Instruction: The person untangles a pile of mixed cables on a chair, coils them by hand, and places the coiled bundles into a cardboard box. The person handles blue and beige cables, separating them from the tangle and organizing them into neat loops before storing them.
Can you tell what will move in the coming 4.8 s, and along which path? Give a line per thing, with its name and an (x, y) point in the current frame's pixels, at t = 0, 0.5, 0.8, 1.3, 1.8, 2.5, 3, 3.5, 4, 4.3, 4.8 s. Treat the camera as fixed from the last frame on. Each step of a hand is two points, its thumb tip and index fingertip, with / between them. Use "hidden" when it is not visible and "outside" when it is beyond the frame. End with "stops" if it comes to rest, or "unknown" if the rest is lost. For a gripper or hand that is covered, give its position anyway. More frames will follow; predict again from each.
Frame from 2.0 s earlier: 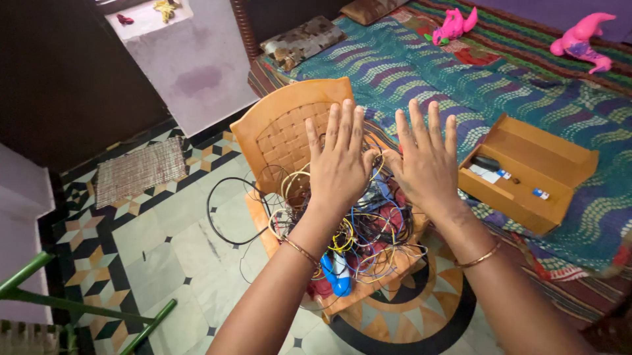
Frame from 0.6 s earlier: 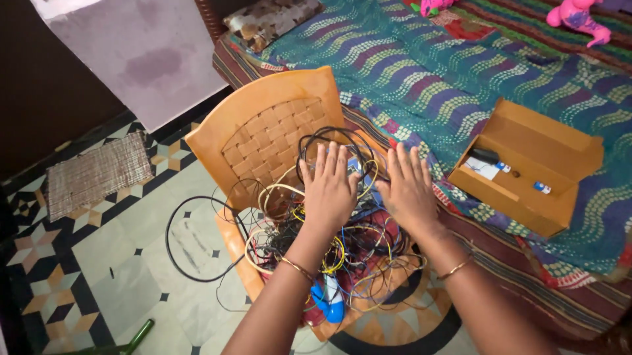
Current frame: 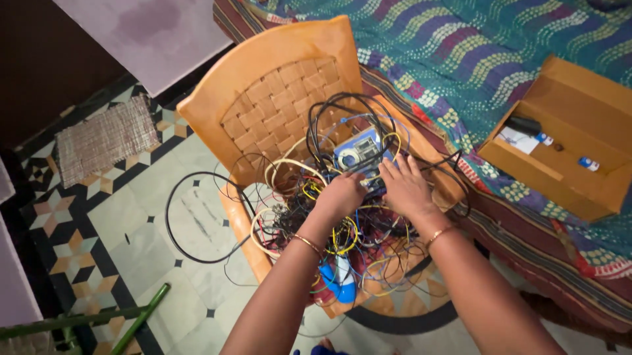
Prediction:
yellow cable: (396, 143) (391, 176) (428, 171) (487, 165) (470, 177) (443, 134) (407, 93) (348, 121) (320, 129) (315, 145) (397, 145)
left hand: (365, 187)/(364, 175) (383, 193)/(385, 173) (404, 175)/(403, 165) (458, 181)/(443, 166) (524, 252)/(511, 229) (398, 188)/(438, 197) (333, 151)/(337, 148) (385, 158)/(384, 174) (394, 159)/(414, 177) (341, 145)/(365, 130) (358, 158)/(363, 144)
right hand: (385, 197)/(383, 165) (395, 178)/(392, 185) (438, 174)/(432, 178) (519, 184)/(492, 170) (486, 203)/(458, 178) (459, 108)/(461, 104) (465, 125)/(442, 139) (403, 182)/(422, 146) (379, 158)/(391, 160) (420, 116)/(406, 120) (410, 115)/(397, 115)

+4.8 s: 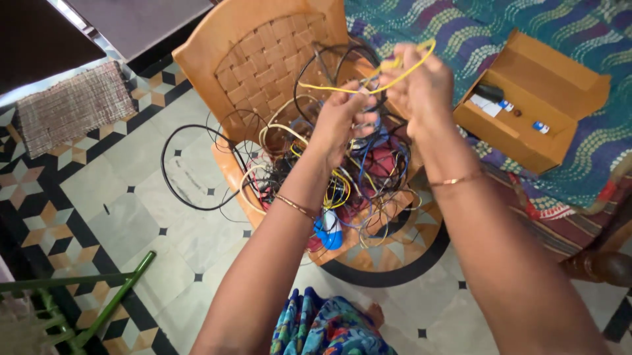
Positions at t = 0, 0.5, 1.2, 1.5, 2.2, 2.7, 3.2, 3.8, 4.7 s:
yellow cable: (395, 79) (330, 116) (300, 69) (300, 59) (279, 55) (359, 95) (405, 71) (375, 97) (353, 118)
blue cable: (386, 84) (386, 84) (386, 84) (386, 84) (386, 84) (376, 90) (391, 136) (415, 111) (392, 91)
thick black cable: (336, 69) (336, 69) (353, 74) (362, 71) (367, 76) (329, 71) (319, 51) (324, 80) (324, 80)
left hand: (361, 92)/(363, 84) (368, 99)/(374, 98) (352, 70)/(363, 98) (369, 58)/(379, 89) (336, 56)/(345, 64) (346, 119)/(350, 99) (376, 56)/(377, 51) (383, 141)/(379, 134) (383, 103)/(383, 91)
right hand: (409, 47)/(397, 51) (374, 96)/(367, 85) (363, 147)/(359, 141) (357, 153)/(357, 146) (369, 133)/(372, 140) (396, 92)/(392, 83) (403, 128)/(401, 111) (408, 114)/(405, 112) (411, 91)/(403, 93)

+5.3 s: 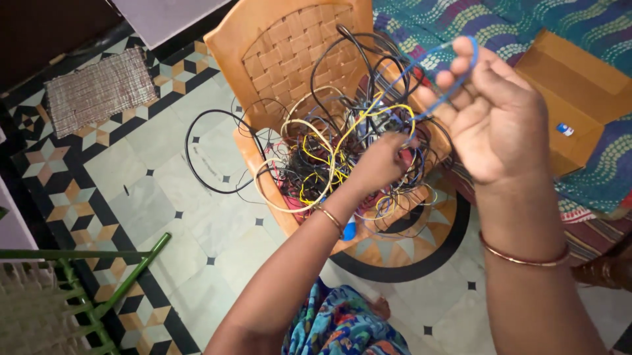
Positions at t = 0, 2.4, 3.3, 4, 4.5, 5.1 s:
blue cable: (444, 79) (506, 95) (486, 146) (562, 155) (539, 182) (613, 143)
left hand: (402, 154)/(411, 137) (463, 37)/(456, 44) (478, 137)/(472, 145) (425, 166)/(417, 170) (527, 139)/(519, 138) (481, 154)/(470, 150)
right hand: (488, 55)/(466, 44) (416, 117)/(420, 108) (500, 159)/(535, 138) outside (563, 158)/(558, 140) outside

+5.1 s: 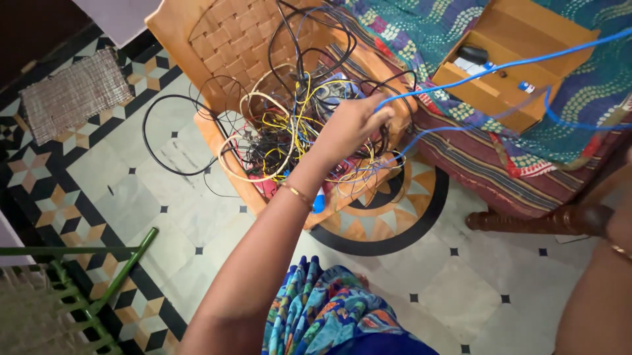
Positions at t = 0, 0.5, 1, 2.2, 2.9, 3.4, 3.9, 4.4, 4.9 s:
blue cable: (499, 79) (495, 79) (471, 52) (462, 116) (398, 112) (378, 166) (399, 117) (386, 105) (347, 81)
left hand: (393, 108)/(387, 106) (347, 110)/(344, 117) (377, 70)/(372, 84) (362, 150)/(368, 163) (250, 84)/(259, 94) (267, 83)/(278, 85) (377, 118)/(396, 142) (356, 95)/(361, 127) (246, 52)/(264, 82)
right hand: (628, 70)/(610, 66) (555, 75)/(556, 62) (456, 118)/(501, 75) (554, 63)/(538, 76) (471, 141)/(458, 137) (405, 162)/(407, 164) (402, 117)/(402, 112) (442, 110)/(427, 108) (447, 135)/(445, 139)

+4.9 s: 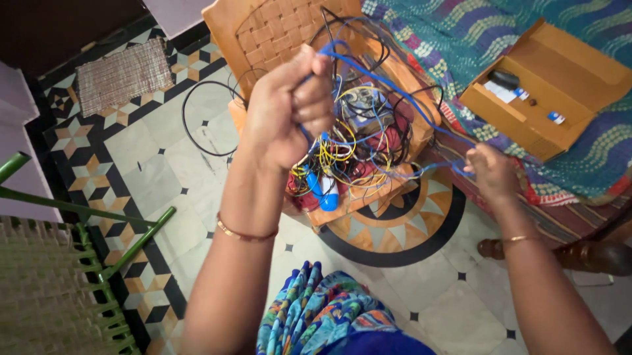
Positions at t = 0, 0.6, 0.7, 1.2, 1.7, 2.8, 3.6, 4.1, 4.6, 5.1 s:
blue cable: (380, 89) (365, 123) (369, 138) (395, 124) (428, 153) (397, 134) (304, 59) (335, 109) (413, 136) (397, 113)
left hand: (302, 47)/(313, 72) (317, 63)/(327, 74) (333, 61)/(342, 72) (414, 111)/(412, 130) (427, 123)/(417, 146) (359, 92)/(372, 110) (240, 28)/(256, 44) (307, 61)/(314, 72) (393, 101)/(409, 140) (361, 67)/(366, 85)
right hand: (470, 153)/(468, 157) (403, 164)/(412, 166) (380, 176)/(389, 175) (397, 152)/(403, 142) (447, 130)/(421, 120) (445, 123)/(431, 136) (538, 52)/(525, 54) (390, 170)/(400, 176) (414, 115)/(423, 110) (461, 129)/(449, 117)

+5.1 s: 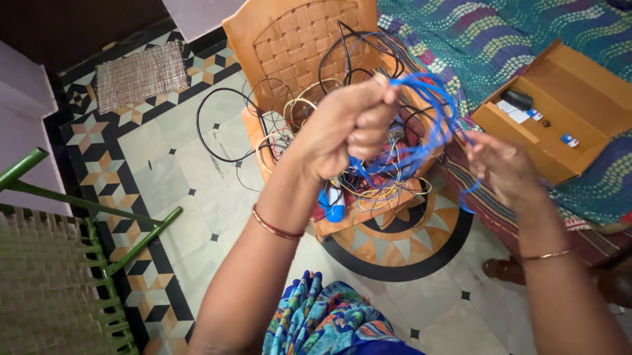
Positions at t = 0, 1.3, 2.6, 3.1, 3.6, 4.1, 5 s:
blue cable: (415, 128) (441, 175) (418, 157) (439, 185) (431, 165) (436, 191) (430, 174)
left hand: (383, 83)/(387, 101) (424, 136)/(443, 183) (425, 143)/(414, 142) (453, 199)/(438, 171) (434, 156)/(418, 144) (446, 164)/(444, 173) (443, 146)/(424, 147)
right hand: (478, 147)/(466, 134) (457, 152)/(455, 143) (425, 169)/(427, 167) (448, 154)/(436, 166) (454, 141)/(454, 133) (451, 148)/(435, 158) (500, 158)/(497, 159)

